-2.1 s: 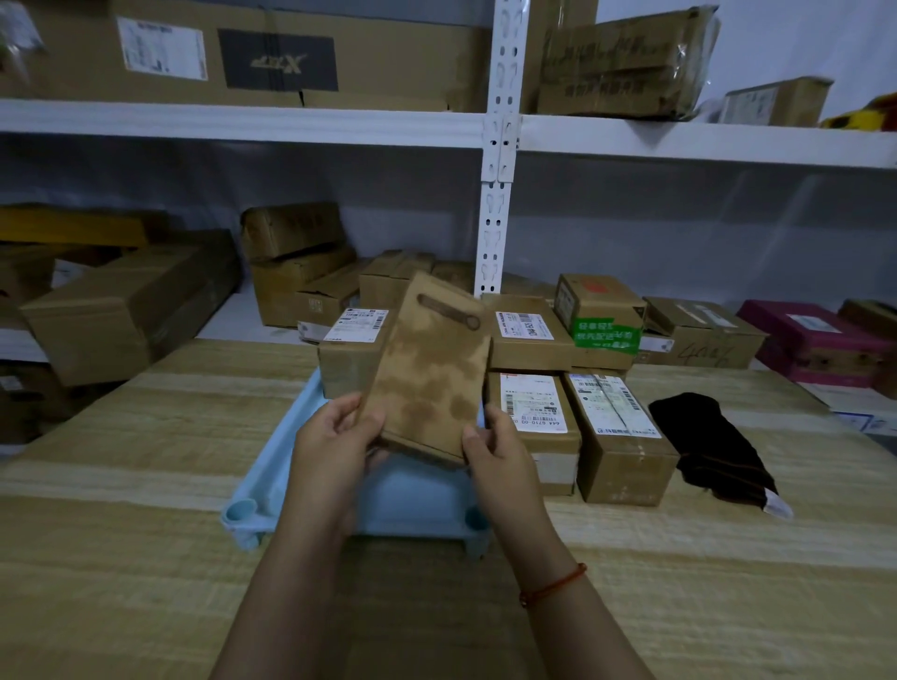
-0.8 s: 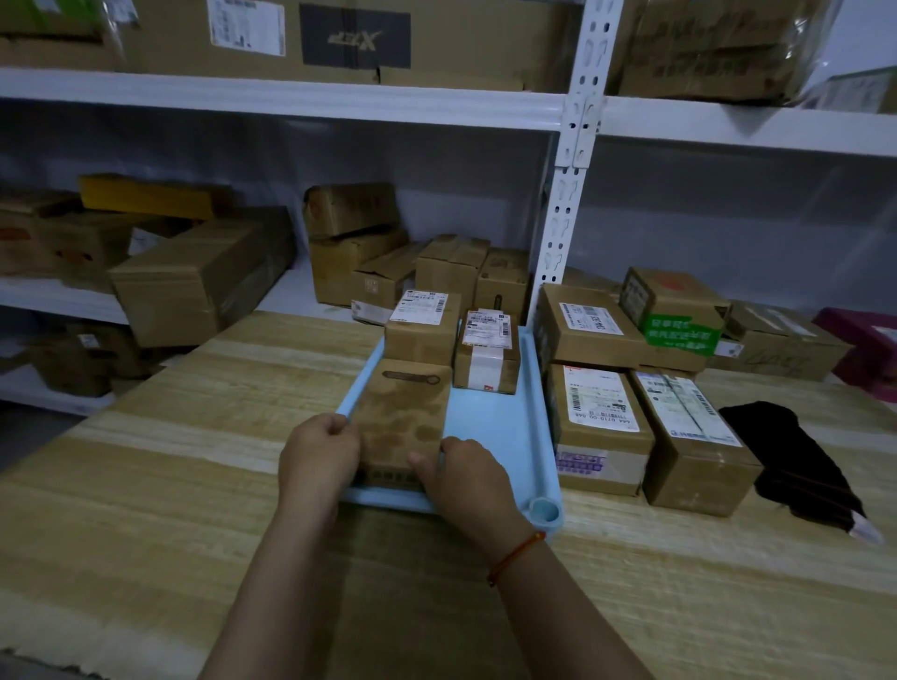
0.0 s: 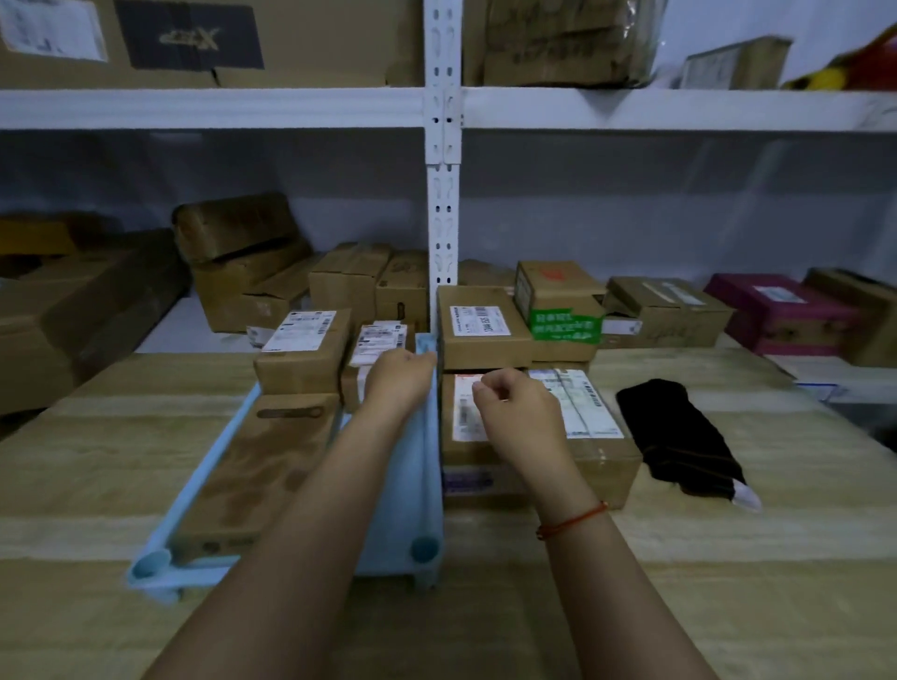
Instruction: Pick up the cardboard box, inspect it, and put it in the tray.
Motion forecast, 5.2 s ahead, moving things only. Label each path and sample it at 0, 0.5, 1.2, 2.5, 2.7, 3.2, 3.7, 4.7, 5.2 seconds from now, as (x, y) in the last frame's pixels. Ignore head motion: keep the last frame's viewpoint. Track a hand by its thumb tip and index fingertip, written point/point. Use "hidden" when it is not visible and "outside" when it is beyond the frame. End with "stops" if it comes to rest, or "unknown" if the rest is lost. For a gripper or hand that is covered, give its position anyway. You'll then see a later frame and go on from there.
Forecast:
flat cardboard box with 12V4A label: (482, 328) (484, 326) (456, 325) (369, 358) (369, 377) (359, 377) (395, 369) (420, 369) (371, 409)
left hand: (429, 344)/(435, 364) (466, 327)/(452, 336) (403, 373)/(413, 362) (381, 409)/(412, 398) (332, 410)/(405, 393) (318, 411)/(383, 394) (431, 484)/(333, 388) (377, 422)/(379, 402) (343, 384)/(388, 389)
right hand: (481, 378)/(476, 384) (521, 374)/(515, 377) (498, 364)/(497, 362) (369, 484)/(399, 402) (427, 439)/(411, 428) (450, 421)/(433, 424) (400, 420)/(445, 373) (440, 437)/(490, 417) (430, 468)/(457, 428)

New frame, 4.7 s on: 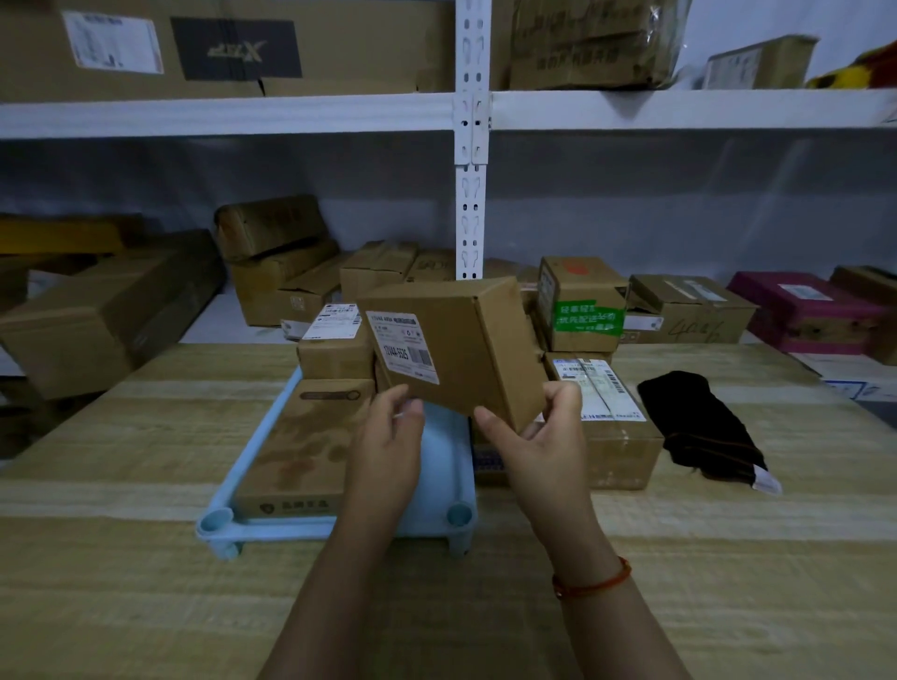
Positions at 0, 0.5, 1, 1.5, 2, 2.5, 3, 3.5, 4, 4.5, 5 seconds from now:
flat cardboard box with 12V4A label: (455, 351) (414, 383) (408, 351) (416, 357) (460, 371) (370, 403) (302, 420) stops
left hand: (416, 398)/(417, 382) (392, 357)/(428, 366) (434, 427)/(409, 359) (440, 448)/(405, 365) (400, 412)/(398, 401) (307, 404)/(319, 405) (227, 395)/(256, 420) (261, 377)/(224, 375) (500, 330)/(484, 322) (551, 352)/(528, 344) (582, 378)/(581, 375)
right hand: (474, 411)/(520, 395) (463, 441)/(489, 404) (416, 488)/(465, 378) (427, 459)/(465, 386) (521, 399)/(446, 390) (407, 415)/(408, 405) (298, 435)/(319, 425) (342, 421)/(369, 403) (546, 352)/(546, 360) (583, 389)/(610, 390) (605, 408)/(618, 426)

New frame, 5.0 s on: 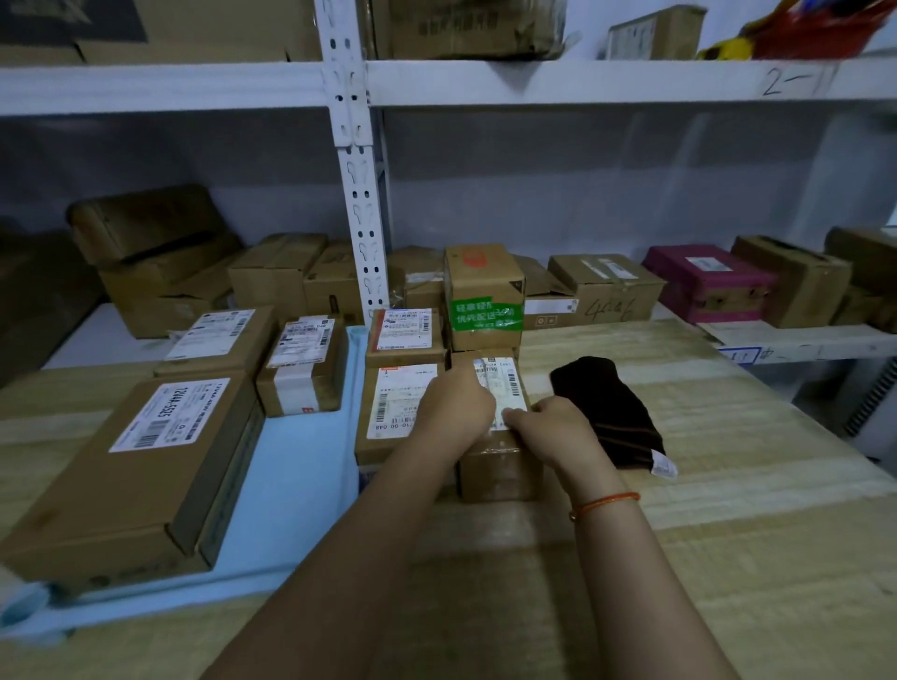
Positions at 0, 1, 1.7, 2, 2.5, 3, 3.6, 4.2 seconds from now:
long CENSTO cardboard box: (496, 432) (520, 467) (386, 377) (351, 377) (315, 401) (369, 388) (389, 389) (367, 404)
left hand: (474, 382)/(477, 376) (490, 424)/(507, 416) (330, 401)/(341, 377) (323, 399)/(343, 395) (308, 417)/(322, 386) (280, 410)/(307, 381) (320, 422)/(336, 400) (310, 426)/(331, 396)
right hand: (505, 408)/(518, 428) (556, 428)/(560, 464) (442, 412)/(445, 388) (430, 416)/(412, 395) (364, 445)/(372, 417) (458, 412)/(399, 412) (458, 416)/(395, 414) (410, 454)/(419, 426)

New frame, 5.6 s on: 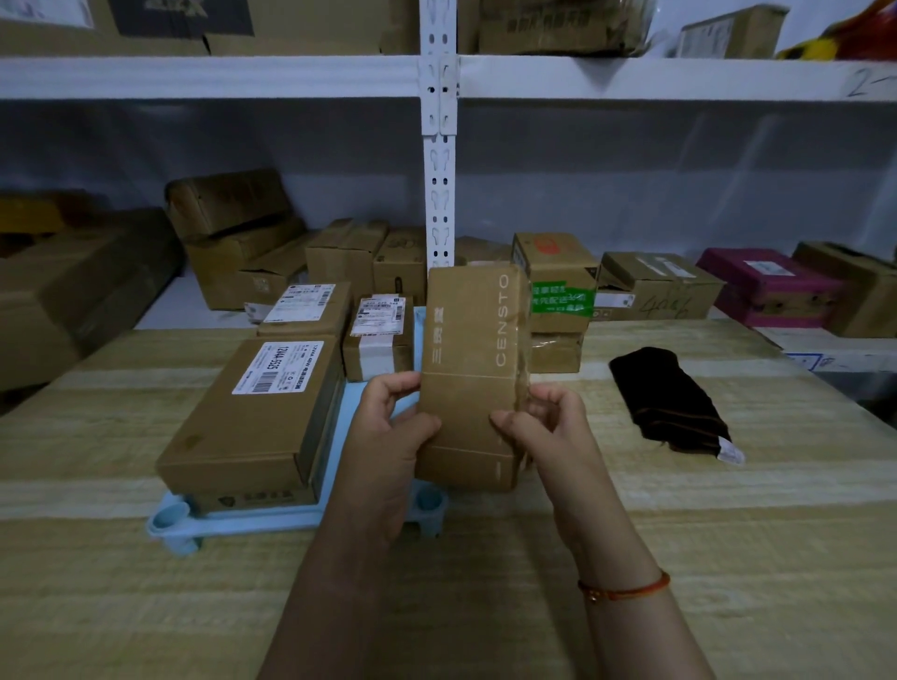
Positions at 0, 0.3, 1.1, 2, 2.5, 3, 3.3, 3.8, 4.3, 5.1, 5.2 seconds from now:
long CENSTO cardboard box: (474, 376) (481, 386) (478, 405) (497, 426) (481, 427) (487, 418) (495, 411) (496, 411) (474, 405) stops
left hand: (433, 417)/(429, 377) (431, 415)/(435, 389) (420, 361)/(442, 357) (441, 430)/(454, 400) (410, 423)/(440, 397) (432, 427)/(432, 381) (431, 439)/(429, 388) (439, 431)/(440, 398) (442, 436)/(446, 400) (432, 482)/(423, 412) (427, 483)/(420, 416)
right hand: (489, 412)/(519, 384) (498, 402)/(529, 385) (485, 476)/(527, 368) (553, 394)/(508, 404) (532, 404)/(518, 419) (529, 410)/(507, 418) (555, 420)/(505, 409) (561, 423)/(510, 419) (535, 442)/(495, 425) (531, 418)/(527, 367) (524, 421)/(526, 369)

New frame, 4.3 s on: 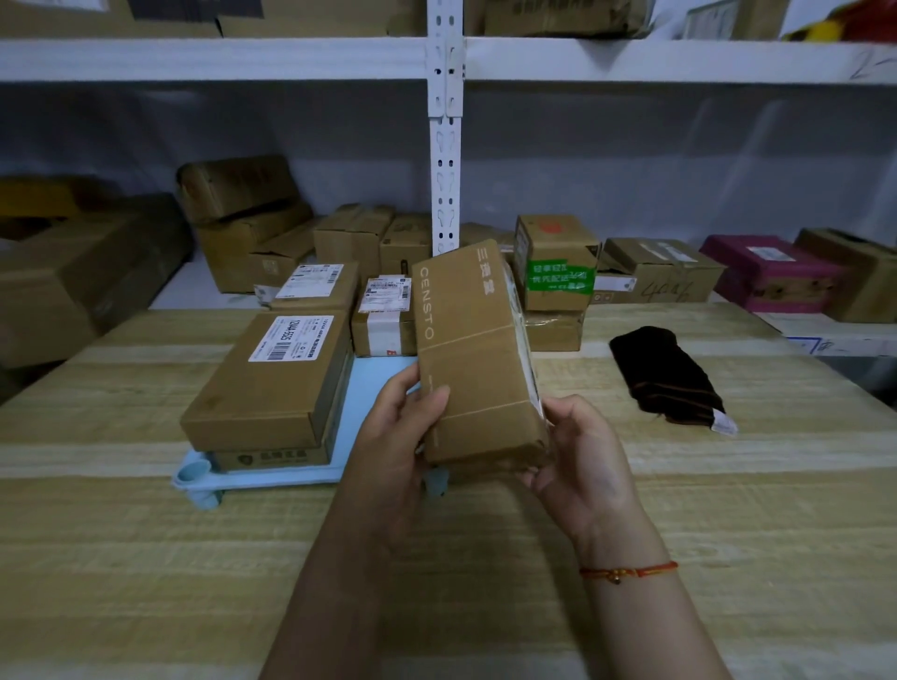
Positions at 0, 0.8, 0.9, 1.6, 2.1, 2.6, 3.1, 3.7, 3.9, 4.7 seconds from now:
long CENSTO cardboard box: (478, 360) (479, 355) (478, 355) (466, 365) (442, 349) (354, 287) (286, 231) (297, 239) (318, 253) (318, 253)
small cardboard box with purple-printed tape: hidden hidden hidden hidden (502, 347) (502, 347) (502, 347) (502, 347) (502, 347) (497, 366)
left hand: (448, 390)/(452, 361) (438, 436)/(430, 370) (433, 438)/(427, 374) (431, 419)/(428, 371) (374, 370)/(379, 361) (309, 294)/(332, 295) (256, 213)/(282, 237) (276, 224)/(262, 240) (319, 196)/(289, 197) (485, 287)/(475, 283)
right hand: (535, 402)/(498, 388) (531, 378)/(529, 330) (525, 381)/(527, 333) (524, 374)/(527, 332) (496, 397)/(490, 351) (411, 288)/(399, 280) (308, 209)/(326, 232) (349, 230)/(347, 255) (418, 216)/(409, 240) (517, 336)/(517, 361)

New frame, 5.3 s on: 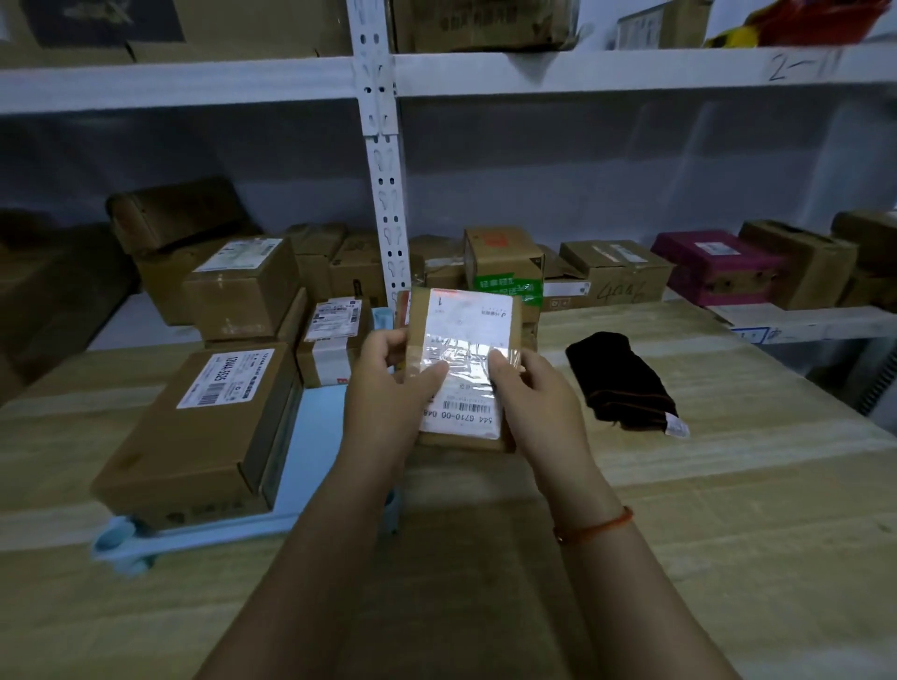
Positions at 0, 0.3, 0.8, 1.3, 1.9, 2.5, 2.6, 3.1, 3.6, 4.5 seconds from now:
small cardboard box with purple-printed tape: (462, 367) (429, 377) (441, 379) (448, 387) (443, 385) (446, 384) (451, 387) (448, 386) (440, 395) (457, 394)
left hand: (443, 359)/(420, 334) (377, 348)/(383, 336) (370, 379)/(392, 365) (386, 387)/(386, 366) (412, 405)/(414, 374) (382, 397)/(410, 385) (378, 401)/(405, 387) (378, 403)/(407, 408) (414, 393)/(406, 366) (445, 442)/(419, 374)
right hand: (491, 348)/(480, 360) (449, 378)/(459, 339) (475, 376)/(468, 363) (510, 372)/(462, 379) (486, 378)/(468, 385) (494, 370)/(468, 387) (505, 365)/(462, 391) (485, 387)/(464, 399) (454, 459)/(472, 375) (503, 371)/(473, 370)

